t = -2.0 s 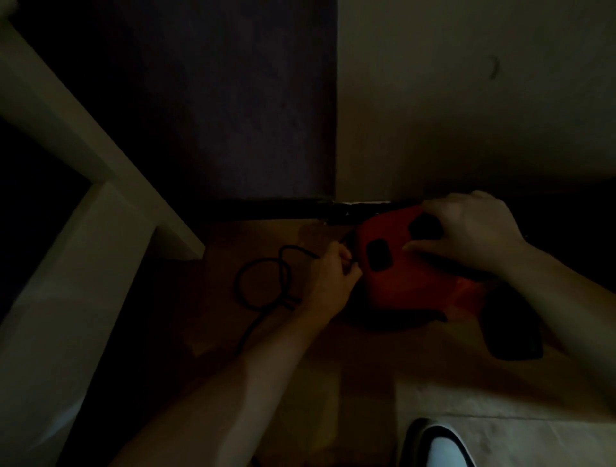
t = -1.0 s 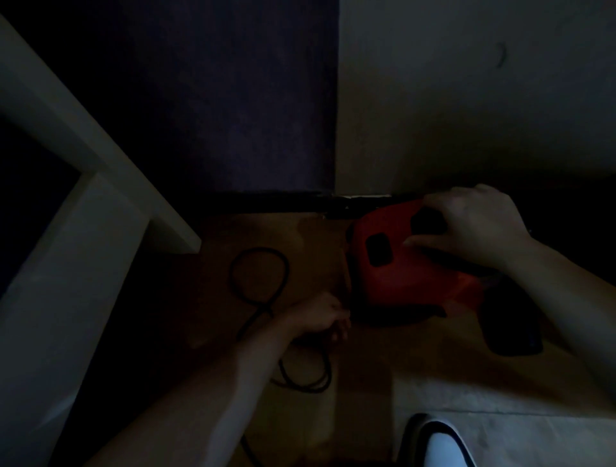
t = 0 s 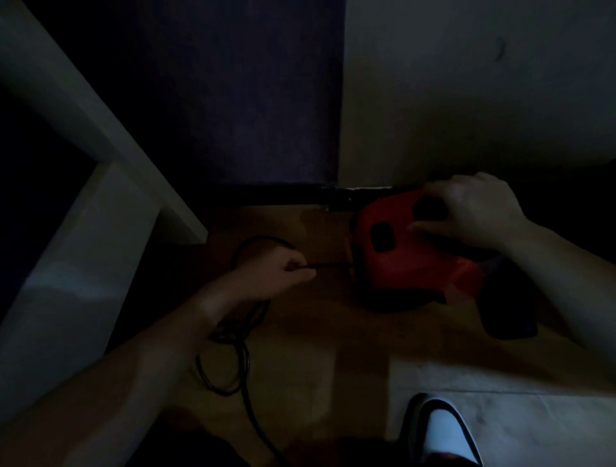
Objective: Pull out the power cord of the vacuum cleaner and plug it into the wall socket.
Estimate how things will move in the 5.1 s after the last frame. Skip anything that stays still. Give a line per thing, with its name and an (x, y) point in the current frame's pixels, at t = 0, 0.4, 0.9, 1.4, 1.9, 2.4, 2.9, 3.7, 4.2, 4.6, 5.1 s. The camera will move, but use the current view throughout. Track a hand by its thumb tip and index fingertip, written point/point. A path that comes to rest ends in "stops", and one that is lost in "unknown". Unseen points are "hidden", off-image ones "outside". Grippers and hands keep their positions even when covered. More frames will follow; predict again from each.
black power cord with plug: (241, 337) (278, 266) (266, 273) (274, 291) (263, 304) (256, 309) (252, 320) (249, 317) (139, 15) (126, 15) outside
left hand: (314, 273)/(303, 285) (274, 202)/(263, 191) (236, 202)/(236, 162) (243, 333)/(244, 306) outside/(246, 454) outside outside (76, 377)/(82, 347) unknown
right hand: (409, 229)/(424, 194) (381, 237)/(374, 183) (310, 138)/(299, 147) (343, 227)/(339, 231) (379, 304)/(376, 299) (376, 306)/(379, 300) (329, 378)/(329, 358) (365, 302)/(355, 286) outside unknown

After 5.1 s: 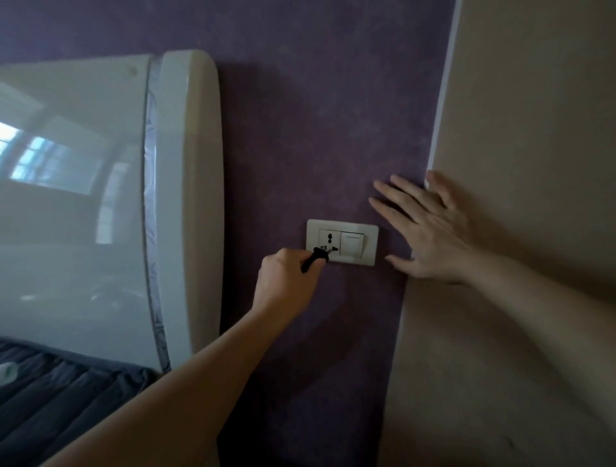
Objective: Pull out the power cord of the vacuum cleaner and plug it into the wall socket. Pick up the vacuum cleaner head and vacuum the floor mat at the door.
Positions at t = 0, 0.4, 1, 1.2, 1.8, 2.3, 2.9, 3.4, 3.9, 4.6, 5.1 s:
black power cord with plug: (314, 258) (316, 258) (324, 257) (325, 255) (332, 250) (296, 337) stops
left hand: (320, 257)/(317, 271) (323, 254)/(316, 269) (331, 253)/(318, 273) (329, 250)/(318, 269) (332, 247)/(326, 262) (335, 257)/(314, 239) outside unknown
right hand: (389, 259)/(376, 197) (390, 257)/(377, 196) (384, 244)/(378, 192) (383, 243)/(378, 192) (382, 243)/(378, 192) (390, 254)/(379, 200) outside unknown

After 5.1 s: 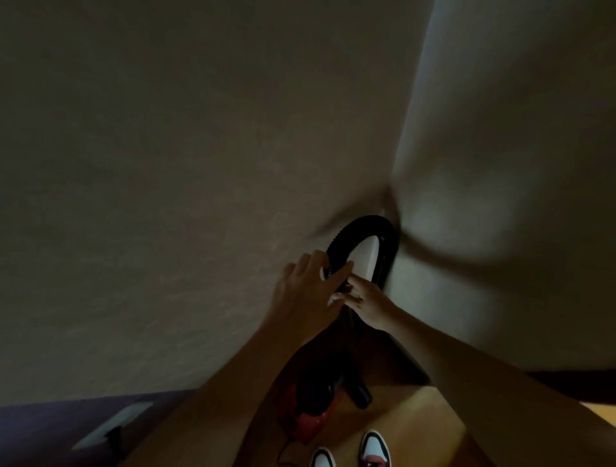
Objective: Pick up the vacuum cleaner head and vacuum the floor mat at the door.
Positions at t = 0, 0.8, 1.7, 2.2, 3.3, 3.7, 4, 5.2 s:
black vacuum wand with floor head and hose: (346, 313) outside outside outside outside outside outside hidden
left hand: (340, 300)/(345, 263) (384, 402)/(394, 356) outside outside outside outside outside unknown
right hand: (334, 297)/(329, 286) (402, 415)/(396, 405) outside outside outside outside outside unknown

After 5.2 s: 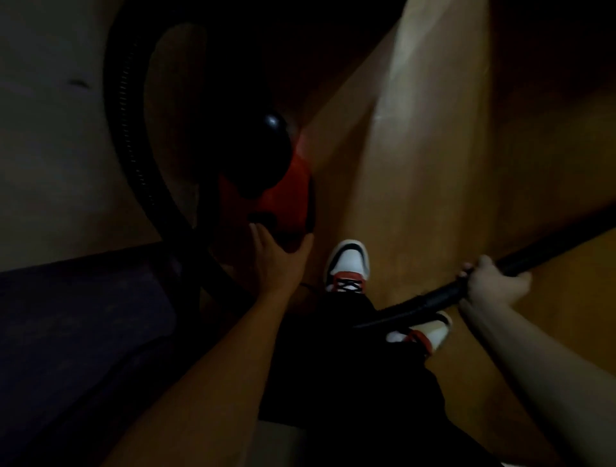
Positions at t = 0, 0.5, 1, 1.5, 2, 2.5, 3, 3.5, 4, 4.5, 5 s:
black vacuum wand with floor head and hose: hidden (559, 246) (564, 248) outside outside outside outside outside outside outside outside

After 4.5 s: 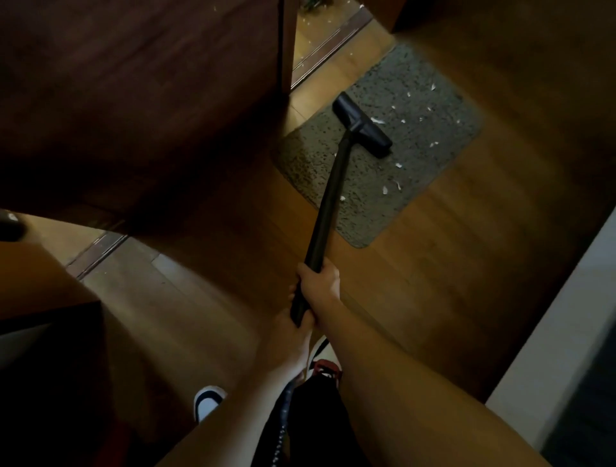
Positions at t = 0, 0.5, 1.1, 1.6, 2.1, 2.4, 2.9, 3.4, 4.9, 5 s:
black vacuum wand with floor head and hose: (324, 220) (319, 225) (240, 305) (265, 320) (337, 279) (369, 254) (345, 273) (254, 335) (333, 272) (322, 283)
left hand: (309, 307)/(310, 328) (298, 316)/(298, 335) (197, 426)/outside (214, 450)/outside (307, 374)/(300, 408) (343, 340)/(340, 368) (314, 367)/(308, 388) (204, 463)/outside unknown
right hand: (298, 267)/(305, 261) (291, 273)/(300, 267) (204, 363)/(215, 356) (223, 383)/(234, 375) (301, 323)/(307, 320) (335, 296)/(341, 292) (309, 316)/(315, 311) (211, 390)/(224, 381) (300, 315)/(306, 311) (286, 327)/(294, 322)

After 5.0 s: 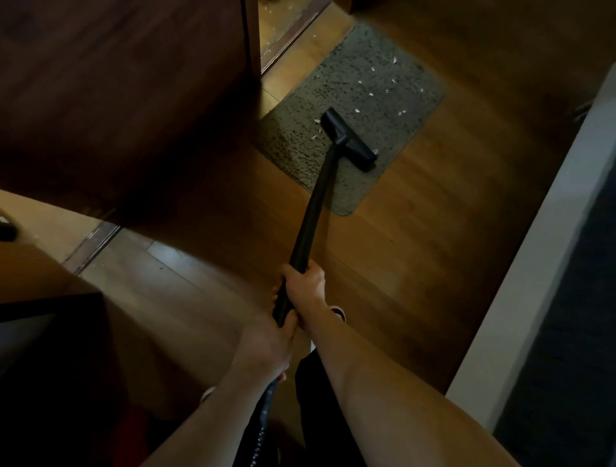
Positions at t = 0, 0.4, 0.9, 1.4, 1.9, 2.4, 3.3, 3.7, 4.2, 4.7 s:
black vacuum wand with floor head and hose: (309, 223) (257, 258) (270, 222) (312, 167) (301, 183) (242, 242) (348, 201) (372, 185) (332, 230) (299, 251)
left hand: (291, 311)/(289, 334) (234, 360)/(229, 393) (255, 318)/(248, 342) (306, 242)/(308, 262) (290, 260)/(295, 280) (211, 340)/(207, 354) (330, 275)/(334, 291) (356, 253)/(355, 270) (305, 307)/(299, 335) (265, 341)/(253, 366)
right hand: (282, 269)/(289, 267) (229, 311)/(238, 304) (244, 275)/(252, 272) (292, 211)/(297, 208) (281, 229)/(288, 225) (215, 295)/(226, 289) (320, 245)/(325, 245) (343, 226)/(348, 225) (297, 270)/(304, 269) (266, 303)/(273, 295)

